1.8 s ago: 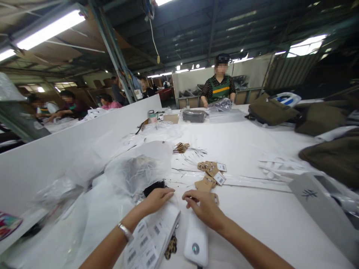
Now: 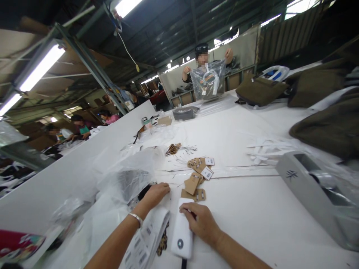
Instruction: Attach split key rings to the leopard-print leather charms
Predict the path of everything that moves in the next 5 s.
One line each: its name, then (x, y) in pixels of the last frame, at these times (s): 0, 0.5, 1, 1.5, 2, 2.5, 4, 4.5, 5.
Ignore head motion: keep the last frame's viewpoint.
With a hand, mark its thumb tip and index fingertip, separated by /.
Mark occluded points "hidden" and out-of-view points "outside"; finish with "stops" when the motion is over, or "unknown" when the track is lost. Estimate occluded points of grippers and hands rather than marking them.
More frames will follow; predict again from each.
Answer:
left hand: (168, 191)/(169, 196) (153, 191)/(154, 190) (148, 186)/(149, 185) (150, 203)/(152, 201) (148, 208)/(151, 205) (147, 193)/(150, 192) (182, 185)/(179, 185) (189, 175)/(186, 175) (187, 167)/(185, 166)

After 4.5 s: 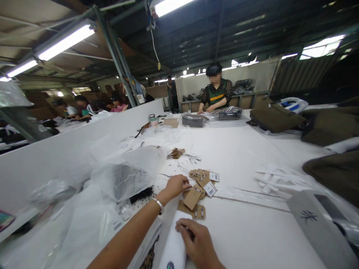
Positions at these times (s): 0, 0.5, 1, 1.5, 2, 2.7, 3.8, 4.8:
stack of barcode label sheets with handwriting: (145, 247) (145, 247) (145, 247) (145, 247) (145, 247) (145, 247) (135, 254) (117, 268)
left hand: (191, 186)/(187, 185) (189, 176)/(187, 175) (186, 172)/(184, 171) (156, 206)/(157, 211) (149, 207)/(151, 212) (149, 206)/(156, 209) (157, 199)/(157, 198) (141, 198)/(142, 201)

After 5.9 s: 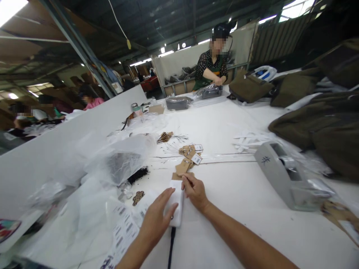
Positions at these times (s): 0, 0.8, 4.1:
white power bank: (176, 202) (167, 213) outside
left hand: (172, 203)/(172, 190) (176, 238)/(180, 218) unknown
right hand: (184, 178)/(179, 177) outside unknown

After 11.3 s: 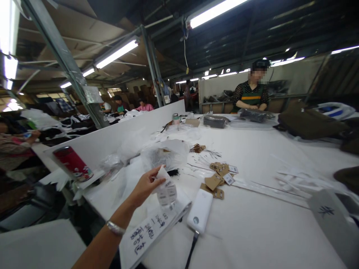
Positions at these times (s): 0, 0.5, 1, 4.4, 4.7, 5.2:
small barcode sticker sheet: (166, 190) (193, 218) (192, 235) stops
thin white wrapping sheet: (129, 183) (129, 183) (122, 187) hidden hidden hidden
left hand: (165, 178)/(164, 166) (191, 191)/(191, 182) (147, 197)/(143, 183) unknown

